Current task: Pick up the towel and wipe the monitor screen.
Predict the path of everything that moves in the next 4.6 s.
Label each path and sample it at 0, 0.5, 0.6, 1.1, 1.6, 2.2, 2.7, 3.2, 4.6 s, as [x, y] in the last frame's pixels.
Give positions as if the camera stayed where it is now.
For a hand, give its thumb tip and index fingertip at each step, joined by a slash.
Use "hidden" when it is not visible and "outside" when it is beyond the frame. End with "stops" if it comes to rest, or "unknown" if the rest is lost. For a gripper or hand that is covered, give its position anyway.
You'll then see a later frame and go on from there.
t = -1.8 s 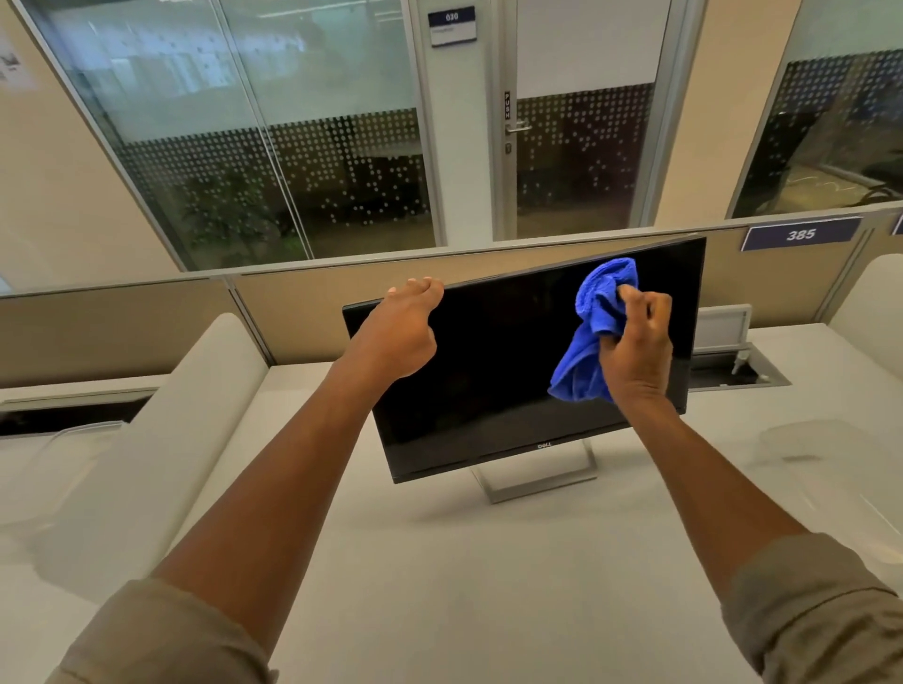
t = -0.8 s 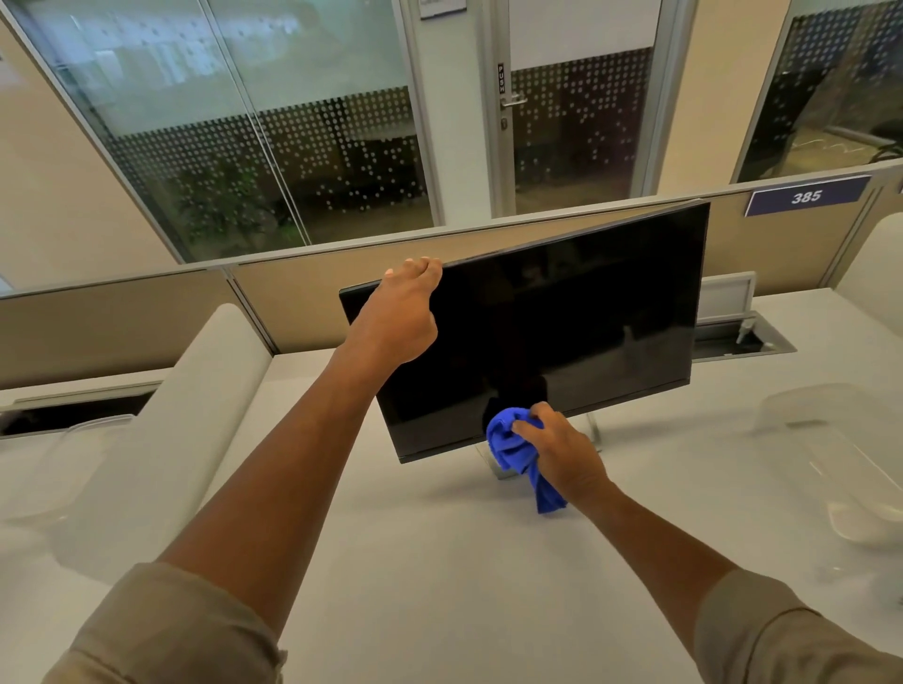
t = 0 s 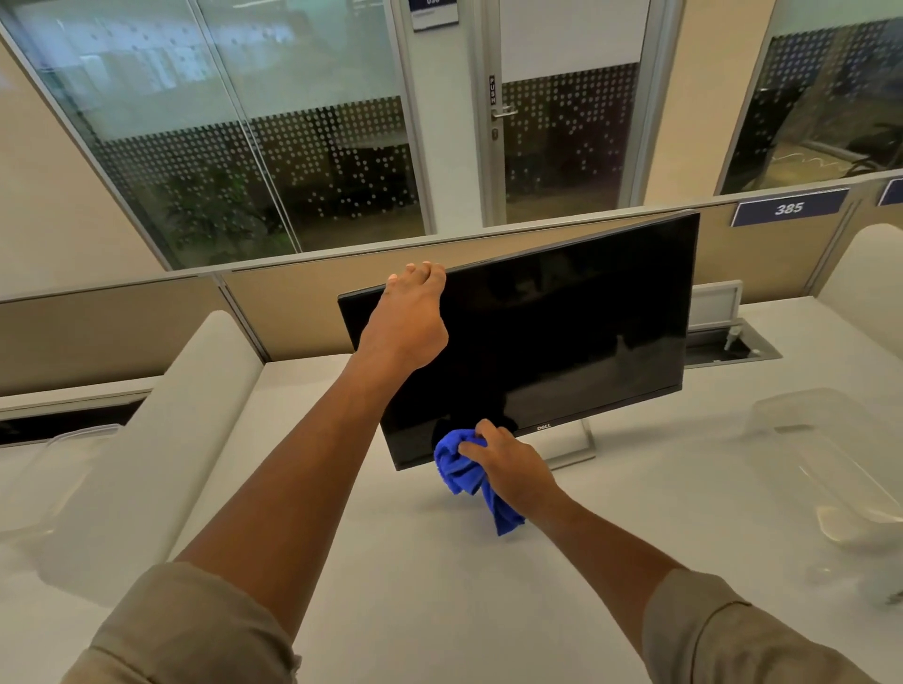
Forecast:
blue microfiber towel: [470, 472] [555, 446] [567, 444] [658, 425] [662, 369] [637, 262] [667, 266] [576, 287] [398, 357]
left hand: [433, 315]/[443, 259] [502, 299]/[501, 243] [513, 295]/[511, 241] [580, 285]/[572, 231] [598, 276]/[595, 223] [587, 285]/[593, 224] [554, 289]/[563, 229] [446, 312]/[459, 255] [357, 320]/[383, 282]
right hand: [481, 473]/[471, 449] [555, 438]/[551, 423] [569, 429]/[563, 425] [668, 405]/[667, 395] [684, 354]/[685, 327] [663, 243]/[662, 212] [679, 244]/[693, 217] [585, 273]/[599, 246] [405, 352]/[424, 323]

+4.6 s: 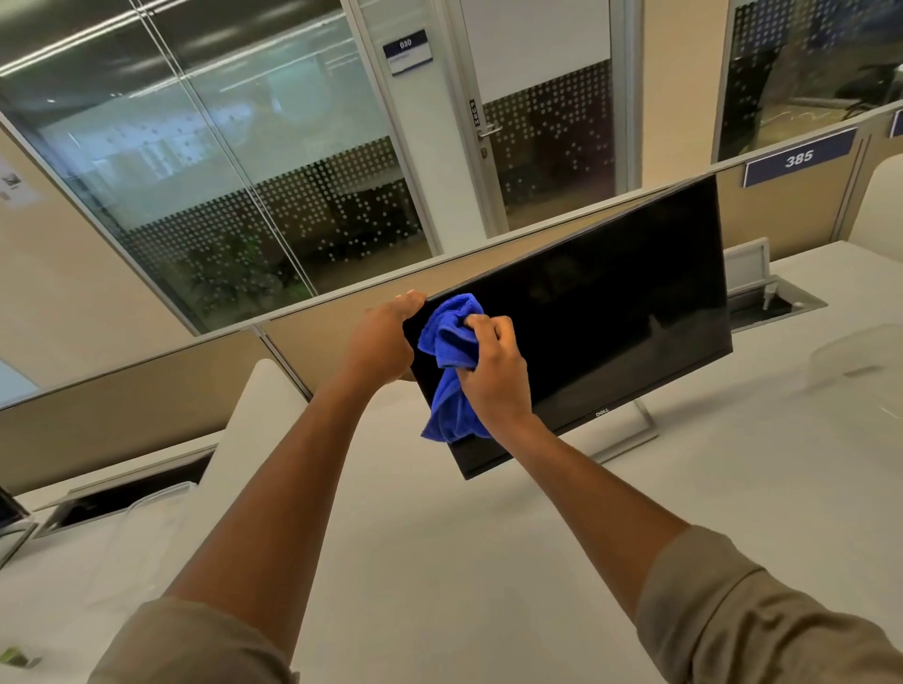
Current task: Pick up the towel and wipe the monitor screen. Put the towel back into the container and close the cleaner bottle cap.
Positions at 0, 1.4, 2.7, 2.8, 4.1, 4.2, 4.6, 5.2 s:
blue microfiber towel: [450, 364] [496, 427] [602, 452] [606, 454] [893, 337] [899, 336] outside outside
left hand: [408, 334]/[425, 295] [403, 344]/[421, 296] [570, 464]/[566, 460] [575, 463]/[567, 454] [846, 330]/[816, 326] [858, 327]/[826, 322] [881, 341]/[860, 333] [878, 334]/[853, 311]
right hand: [456, 359]/[469, 327] [501, 407]/[508, 384] [626, 422]/[612, 402] [644, 412]/[627, 404] outside outside outside outside

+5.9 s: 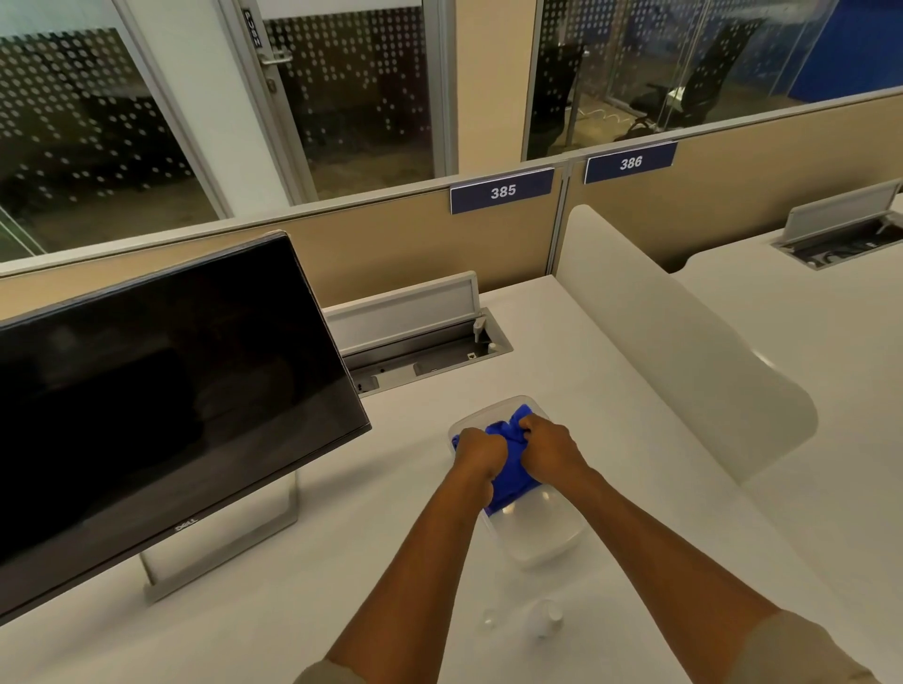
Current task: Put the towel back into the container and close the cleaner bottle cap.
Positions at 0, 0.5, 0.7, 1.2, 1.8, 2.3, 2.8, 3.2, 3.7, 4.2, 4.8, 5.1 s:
small cleaner spray bottle: [545, 619] [545, 619] [545, 619] [545, 619] [547, 621] [546, 618] [510, 613] [457, 577] [447, 555] [436, 521] [506, 473] [552, 476]
small clear bottle cap: [490, 618] [490, 618] [490, 618] [490, 618] [490, 618] [493, 627] [452, 568] [443, 549] [441, 522] [430, 491] [511, 434] [554, 450]
left hand: [494, 453]/[492, 445] [492, 457]/[501, 449] [497, 465]/[502, 450] [462, 570]/[480, 568] [484, 649]/[500, 602] [494, 630]/[503, 613] [459, 564]/[448, 550] [451, 542]/[447, 531] [461, 557]/[444, 503] [451, 523]/[427, 475] [523, 468]/[489, 405] [563, 482]/[547, 435]
right hand: [528, 445]/[521, 427] [525, 444]/[516, 436] [524, 450]/[513, 447] [573, 539]/[558, 534] [523, 650]/[545, 606] [518, 635]/[539, 607] [486, 627]/[500, 603] [435, 599]/[453, 570] [429, 563]/[443, 547] [428, 528]/[437, 531] [520, 453]/[522, 427] [547, 455]/[553, 448]

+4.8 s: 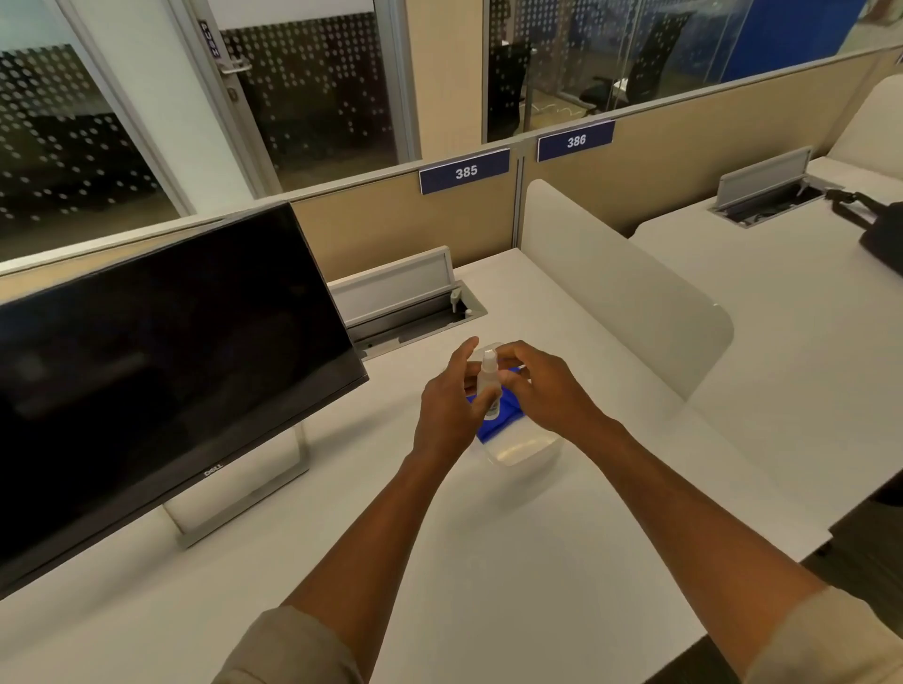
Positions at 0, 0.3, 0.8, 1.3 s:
small cleaner spray bottle: [488, 388] [526, 389] [554, 412] [558, 415]
small clear bottle cap: [490, 358] [528, 369] [555, 391] [563, 398]
left hand: [501, 384]/[469, 338] [536, 396]/[520, 363] [553, 421]/[550, 399] [555, 423]/[551, 401]
right hand: [498, 370]/[499, 353] [520, 371]/[525, 369] [543, 393]/[549, 399] [552, 403]/[557, 398]

